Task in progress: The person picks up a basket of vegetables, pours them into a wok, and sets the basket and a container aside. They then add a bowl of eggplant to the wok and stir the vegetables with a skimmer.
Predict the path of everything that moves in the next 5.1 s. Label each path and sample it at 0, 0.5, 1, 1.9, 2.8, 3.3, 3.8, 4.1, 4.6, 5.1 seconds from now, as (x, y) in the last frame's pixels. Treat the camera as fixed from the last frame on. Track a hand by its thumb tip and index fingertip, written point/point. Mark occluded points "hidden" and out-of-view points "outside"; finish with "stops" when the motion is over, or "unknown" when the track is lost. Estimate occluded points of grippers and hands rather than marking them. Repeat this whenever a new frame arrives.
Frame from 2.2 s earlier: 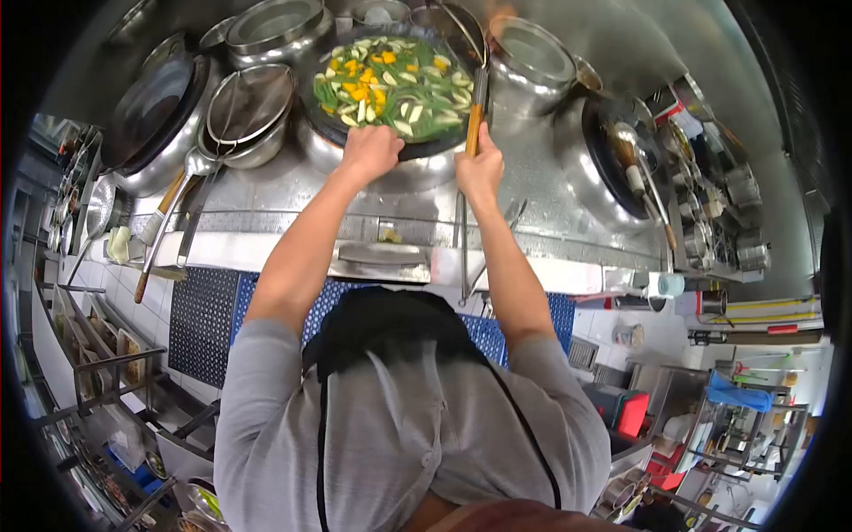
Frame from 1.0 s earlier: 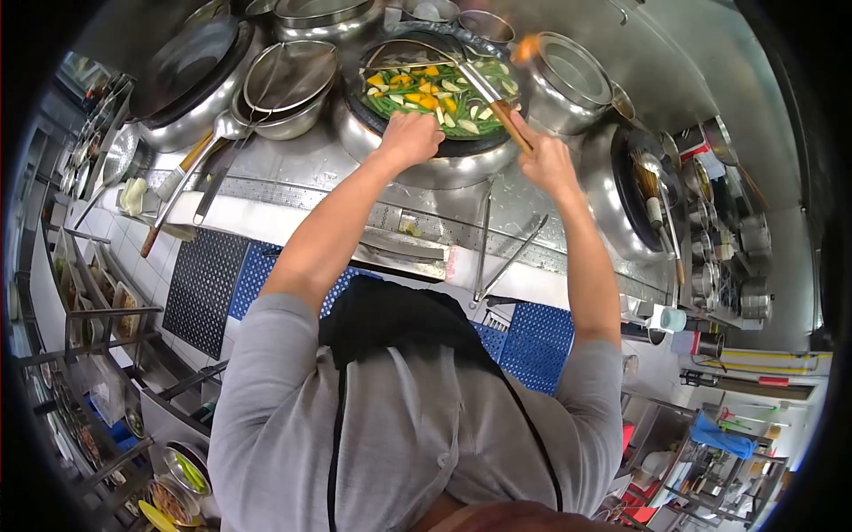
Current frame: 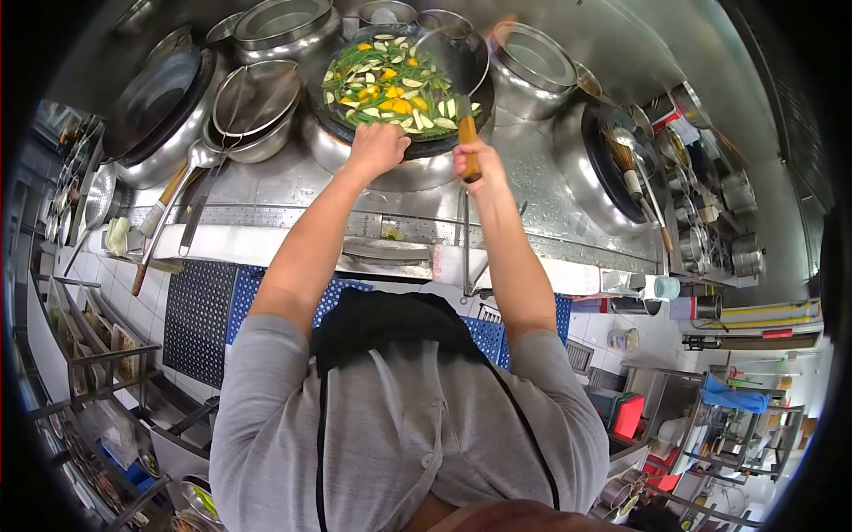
wire mesh skimmer with wooden handle: (462, 86) (459, 75) (486, 53) (452, 73) (439, 53) (416, 69) (430, 110) (461, 107) (441, 70) (450, 84)
left hand: (406, 140)/(397, 144) (407, 140)/(399, 138) (395, 151)/(398, 140) (392, 156)/(398, 133) (384, 158)/(395, 134) (384, 154)/(393, 136) (386, 154)/(393, 135) (386, 152)/(391, 139) (385, 154)/(392, 138) (394, 149)/(395, 138)
right hand: (461, 146)/(459, 141) (462, 166)/(474, 130) (479, 141)/(498, 107) (479, 152)/(475, 124) (463, 153)/(472, 113) (452, 163)/(454, 125) (482, 209)/(479, 173) (505, 200)/(506, 166) (462, 150)/(467, 119) (474, 183)/(484, 143)

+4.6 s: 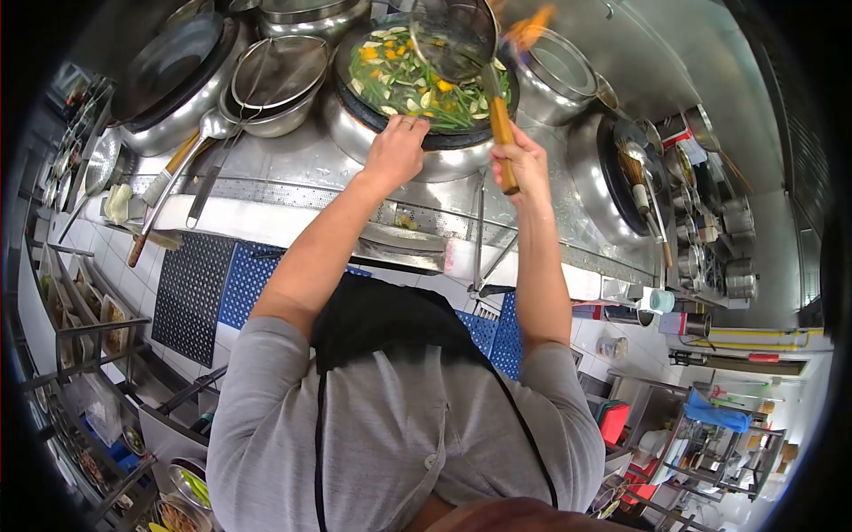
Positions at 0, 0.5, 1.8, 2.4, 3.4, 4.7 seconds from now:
wire mesh skimmer with wooden handle: (482, 66) (488, 82) (525, 64) (452, 46) (591, 145) (617, 150)
left hand: (414, 142)/(423, 127) (424, 139)/(426, 128) (434, 129)/(427, 130) (432, 133)/(425, 132) (434, 135)/(431, 131) (414, 371)/(405, 364)
right hand: (494, 148)/(500, 118) (503, 181)/(515, 144) (509, 153)/(532, 125) (495, 131)/(492, 96) (557, 222)/(578, 203) (597, 230)/(612, 207)

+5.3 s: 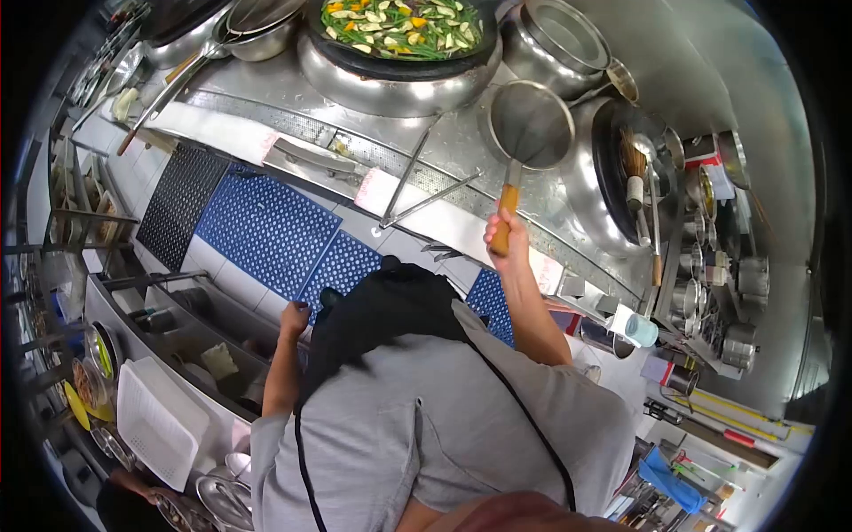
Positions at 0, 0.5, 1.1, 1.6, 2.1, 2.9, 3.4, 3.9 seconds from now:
left hand: (309, 308)/(304, 306) (341, 309)/(336, 306) (331, 354)/(328, 352) (345, 393)/(344, 391) (317, 380)/(318, 375) (287, 320)/(289, 315) (198, 323)/(195, 311) (195, 451)/(186, 444)
right hand: (505, 211)/(498, 206) (460, 182)/(484, 186) (280, 373)/(269, 355) (269, 286)/(270, 277) (261, 253)/(264, 250) (300, 310)/(299, 309) (315, 291)/(322, 282) (167, 393)/(188, 383)

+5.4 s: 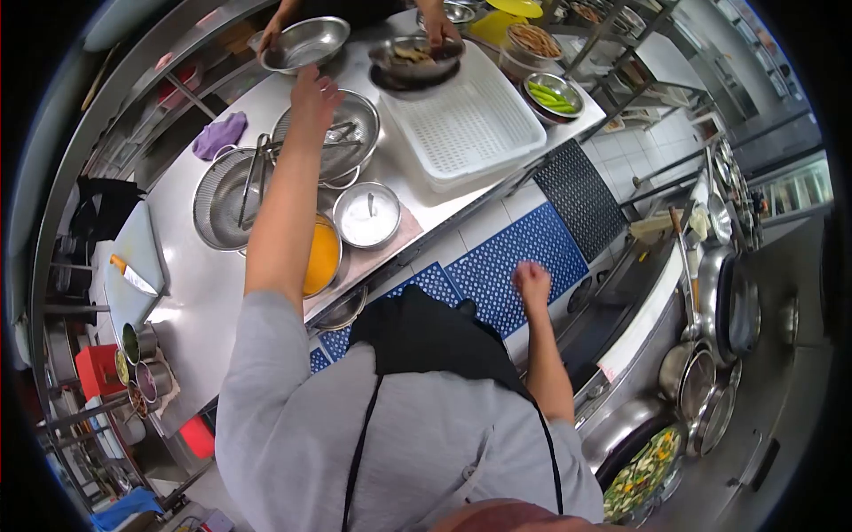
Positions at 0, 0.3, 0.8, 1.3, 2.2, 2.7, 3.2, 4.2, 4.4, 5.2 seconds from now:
steel eggplant bowl: (415, 56) (415, 56) (464, 107) (506, 96) outside (659, 531) outside (657, 433) (659, 420) (390, 7)
steel eggplant bowl: (414, 74) (414, 74) (461, 119) (491, 108) (667, 448) (679, 503) (691, 482) (648, 431) (652, 420) (389, 13)
left hand: (314, 65)/(315, 71) (419, 83)/(408, 76) (432, 105)/(416, 92) (450, 92)/(457, 99) (651, 427)/(651, 428) (678, 472)/(700, 480) (687, 460)/(706, 447) (633, 413)/(659, 395) (636, 400)/(648, 383) (406, 34)/(384, 27)
right hand: (521, 264)/(518, 275) (527, 162)/(523, 166) (496, 115)/(500, 121) (547, 115)/(542, 110) outside (643, 520)/(663, 523) outside (647, 431)/(660, 445) (650, 452)/(660, 456) (651, 456)/(649, 459)

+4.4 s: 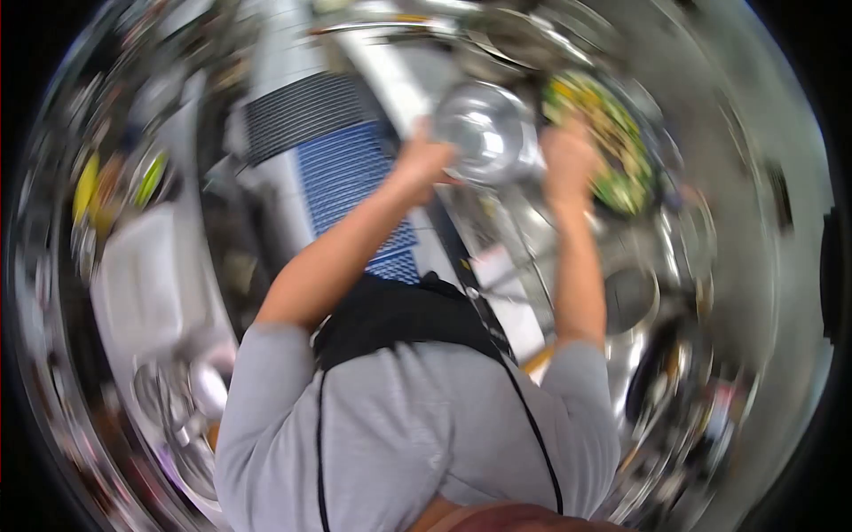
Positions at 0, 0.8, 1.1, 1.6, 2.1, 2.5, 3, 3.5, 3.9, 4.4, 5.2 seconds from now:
wire mesh skimmer with wooden handle: (619, 309) (619, 309) (619, 309) (619, 309) (597, 318) (613, 316) (648, 185) (644, 155) (628, 147) (639, 169) (683, 179)
steel eggplant bowl: (482, 132) (77, 316) (100, 331) hidden hidden hidden hidden hidden hidden hidden hidden
steel eggplant bowl: (485, 138) (81, 318) (103, 333) hidden hidden hidden hidden hidden hidden hidden hidden
left hand: (453, 152)/(444, 125) (96, 310)/(92, 326) (113, 334)/(108, 353) (71, 292)/(64, 297) (404, 149)/(410, 139) (400, 242)/(403, 239) (347, 242)/(346, 239) (329, 256)/(331, 251) (344, 242)/(344, 237) (342, 249)/(342, 245) (326, 258)/(328, 250)
right hand: (551, 137)/(564, 124) (566, 132)/(572, 133) (618, 195)/(624, 197) (633, 321)/(636, 326) (539, 356)/(557, 360) (561, 353)/(568, 345) (608, 265)/(641, 241) (622, 230)/(643, 199) (608, 231)/(635, 196) (611, 257)/(644, 223) (659, 241)/(681, 217)

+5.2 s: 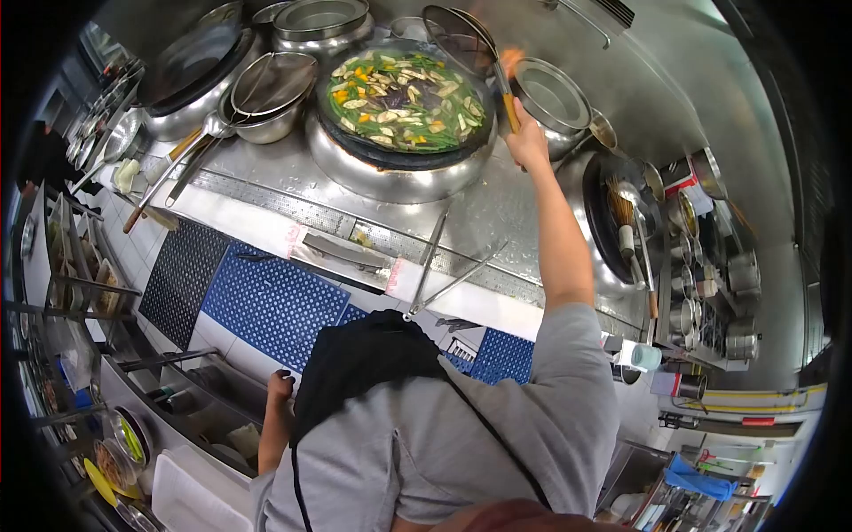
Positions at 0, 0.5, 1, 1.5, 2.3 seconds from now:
wire mesh skimmer with wooden handle: (494, 66) (468, 93) (462, 66) (472, 80) (451, 67)
left hand: (291, 378)/(287, 370) (293, 372)/(290, 367) (294, 364)/(293, 359) (297, 385)/(294, 379) (297, 353)/(297, 347)
right hand: (514, 139)/(517, 102) (487, 147)/(489, 121) (491, 155)/(501, 109) (491, 142)/(493, 113) (484, 157)/(490, 111)

